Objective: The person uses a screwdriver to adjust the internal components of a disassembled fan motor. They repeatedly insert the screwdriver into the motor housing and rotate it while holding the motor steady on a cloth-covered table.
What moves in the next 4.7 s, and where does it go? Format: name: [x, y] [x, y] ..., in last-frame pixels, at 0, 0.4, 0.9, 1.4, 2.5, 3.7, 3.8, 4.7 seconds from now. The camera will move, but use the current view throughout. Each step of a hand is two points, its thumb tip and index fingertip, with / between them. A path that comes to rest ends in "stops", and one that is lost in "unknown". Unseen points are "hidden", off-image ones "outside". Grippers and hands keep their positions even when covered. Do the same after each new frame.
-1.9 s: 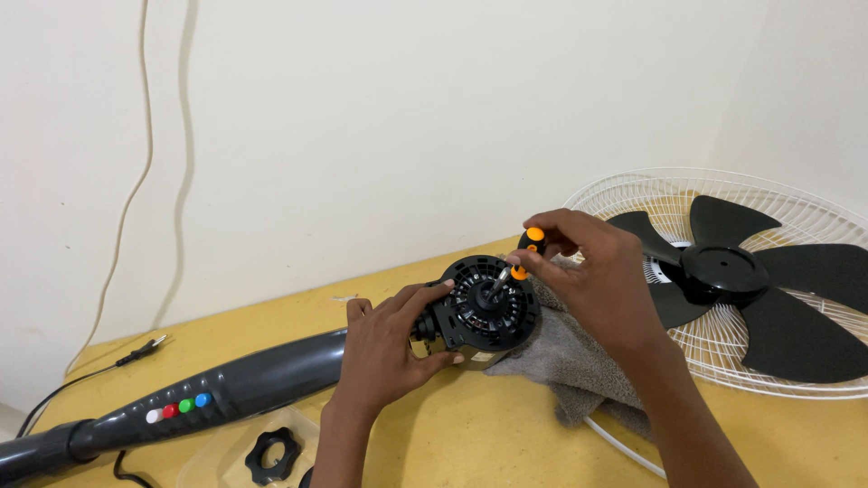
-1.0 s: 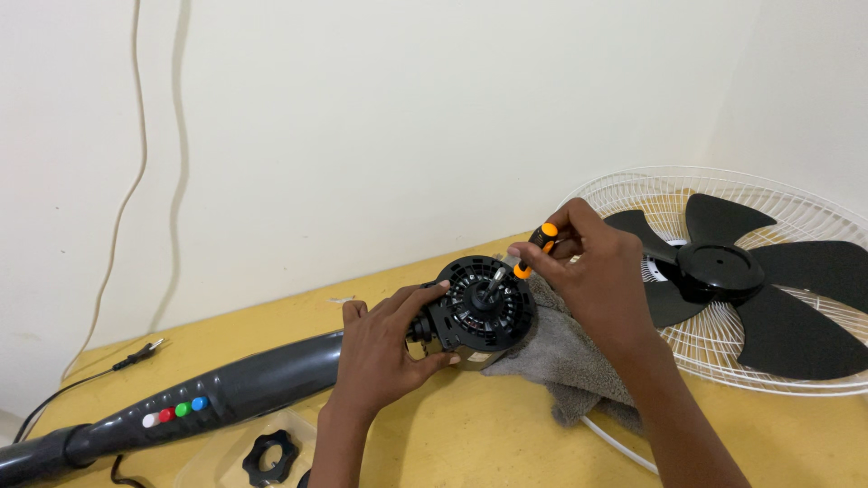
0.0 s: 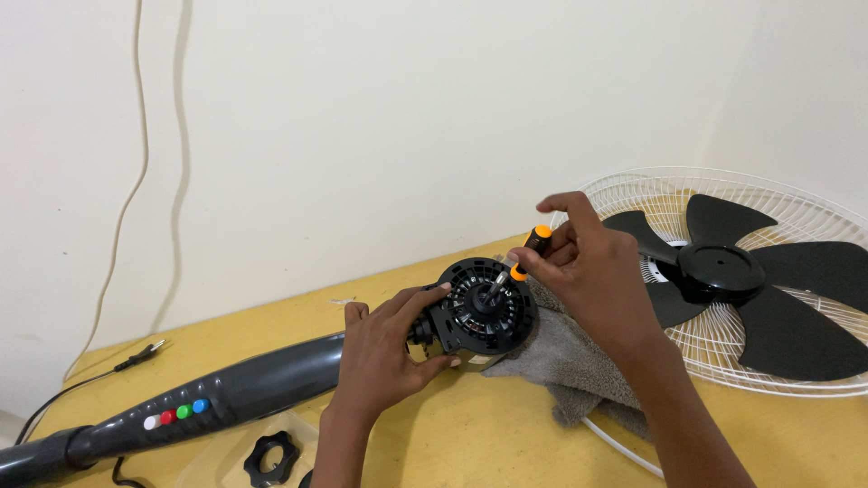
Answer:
black and orange screwdriver: [529, 255] [522, 256] [523, 267] [518, 265] [515, 262] [510, 266] [522, 269] [513, 267]
left hand: [462, 372]/[448, 287] [458, 371]/[446, 288] [447, 372]/[444, 294] [443, 378]/[446, 296] [447, 378]/[446, 297] [453, 382]/[450, 296] [451, 381]/[449, 294] [446, 379]/[445, 298]
right hand: [518, 253]/[540, 221] [537, 263]/[519, 210] [514, 270]/[531, 250] [527, 274]/[522, 234] [503, 281]/[498, 224] [498, 272]/[511, 249] [505, 272]/[527, 247] [506, 280]/[500, 243]

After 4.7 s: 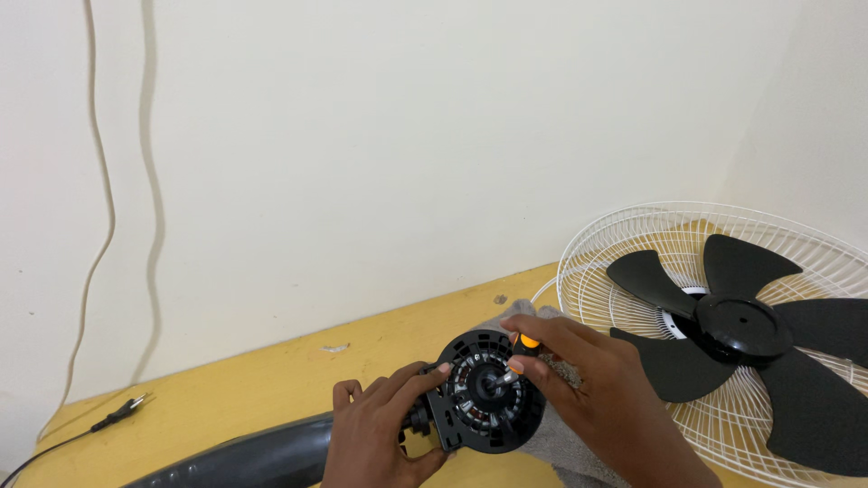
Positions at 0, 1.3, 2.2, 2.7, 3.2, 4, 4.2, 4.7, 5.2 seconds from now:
black and orange screwdriver: [523, 351] [528, 354] [534, 352] [532, 354] [522, 349] [523, 351] [522, 349] [634, 352] outside
left hand: [446, 459]/[447, 366] [457, 451]/[435, 360] [457, 447]/[437, 356] [459, 446]/[438, 355] [460, 445]/[439, 356] [462, 448]/[439, 355] [460, 447]/[440, 355] [460, 445]/[434, 354] [490, 443]/[447, 348]
right hand: [516, 366]/[509, 320] [529, 366]/[521, 314] [507, 359]/[506, 301] [527, 363]/[517, 324] [498, 355]/[514, 314] [521, 360]/[516, 310] [512, 356]/[520, 310] [631, 343]/[663, 293] outside

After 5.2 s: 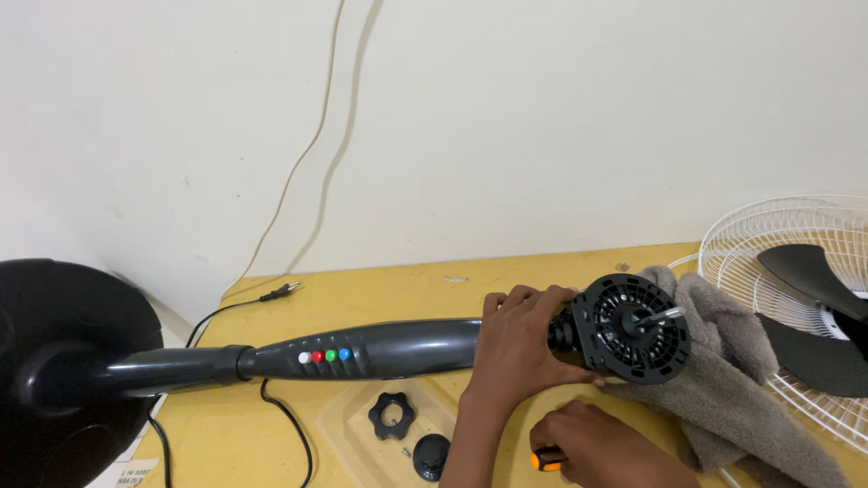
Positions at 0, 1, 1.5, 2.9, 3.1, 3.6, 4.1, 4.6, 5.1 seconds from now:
small silver screw: hidden hidden hidden [465, 438] [495, 425] [571, 393] [648, 361] [637, 362] [622, 349]
left hand: [605, 387]/[574, 295] [568, 372]/[565, 279] [586, 374]/[558, 282] [598, 367]/[553, 281] [593, 361]/[550, 281] [601, 385]/[552, 285] [586, 376]/[568, 296] [567, 374]/[560, 294] [575, 371]/[556, 284]
right hand: [573, 470]/[541, 451] [403, 455]/[404, 454] [418, 448]/[418, 455] [476, 429]/[470, 424] [552, 427]/[544, 414] [660, 369]/[663, 360] [644, 362]/[644, 357] [644, 357]/[635, 358] [621, 346]/[627, 342]

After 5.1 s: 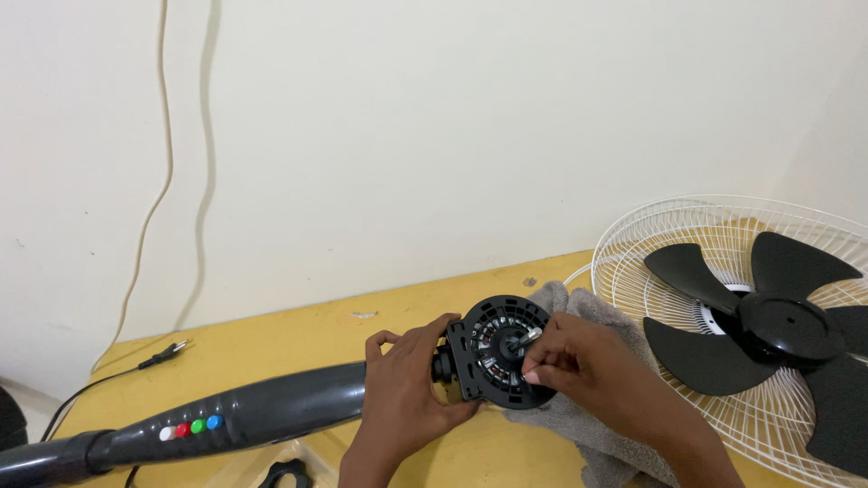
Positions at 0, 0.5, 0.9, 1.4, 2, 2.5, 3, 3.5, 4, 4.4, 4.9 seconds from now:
black and orange screwdriver: hidden hidden hidden hidden hidden [597, 370] [575, 345] [577, 346] [578, 348] [576, 350] [567, 362]
right hand: [523, 375]/[530, 369] [519, 373]/[546, 369] [524, 364]/[567, 375] outside outside [584, 394]/[589, 369] [561, 360]/[567, 340] [561, 360]/[565, 341] [563, 364]/[570, 342] [558, 368]/[570, 340] [568, 367]/[557, 304]

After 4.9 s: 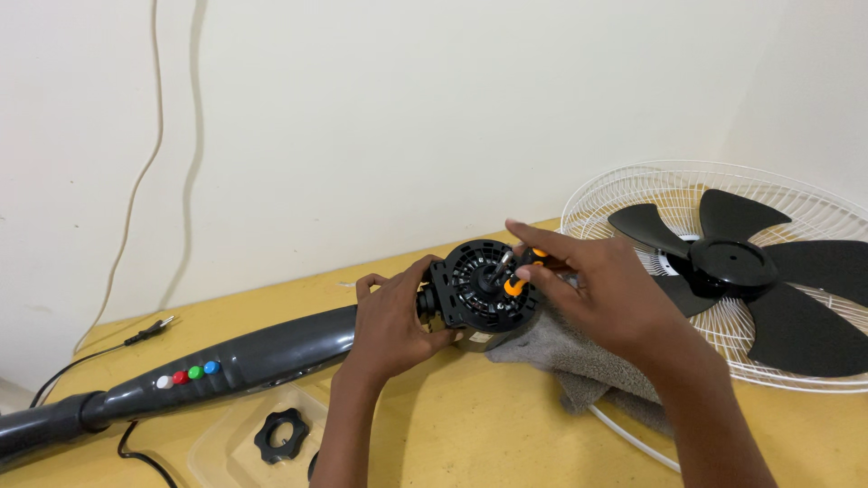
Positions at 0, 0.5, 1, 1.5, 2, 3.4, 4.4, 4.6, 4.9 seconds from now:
black and orange screwdriver: [522, 272] [516, 274] [525, 265] [519, 268] [512, 264] stops
right hand: [523, 275]/[512, 226] [527, 277]/[503, 212] [513, 267]/[524, 237] [506, 270]/[532, 262] [507, 277]/[501, 234] [505, 276]/[501, 232] [514, 267]/[502, 228] [505, 275]/[499, 223] [516, 267]/[505, 230]

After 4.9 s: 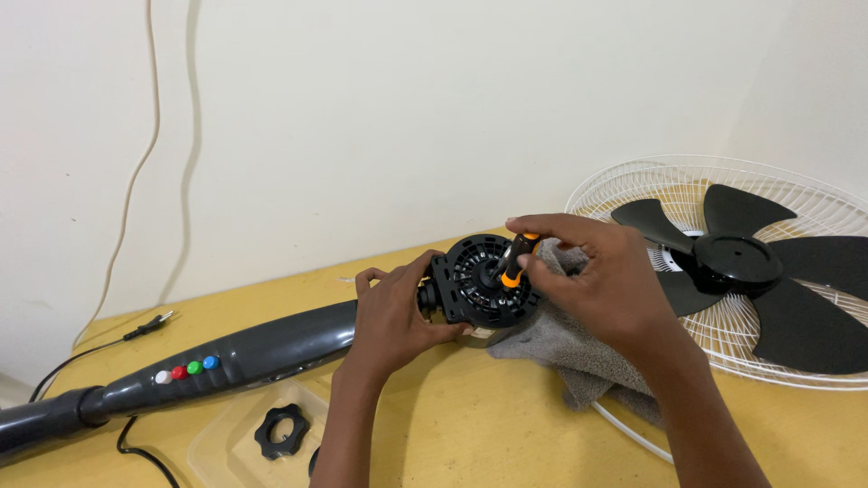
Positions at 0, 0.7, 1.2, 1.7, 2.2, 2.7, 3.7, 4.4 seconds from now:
right hand: [522, 265]/[511, 226] [526, 253]/[518, 220] [518, 255]/[522, 225] [529, 250]/[518, 210] [507, 254]/[528, 228] [507, 255]/[524, 214] [496, 259]/[537, 242] [507, 251]/[532, 231]

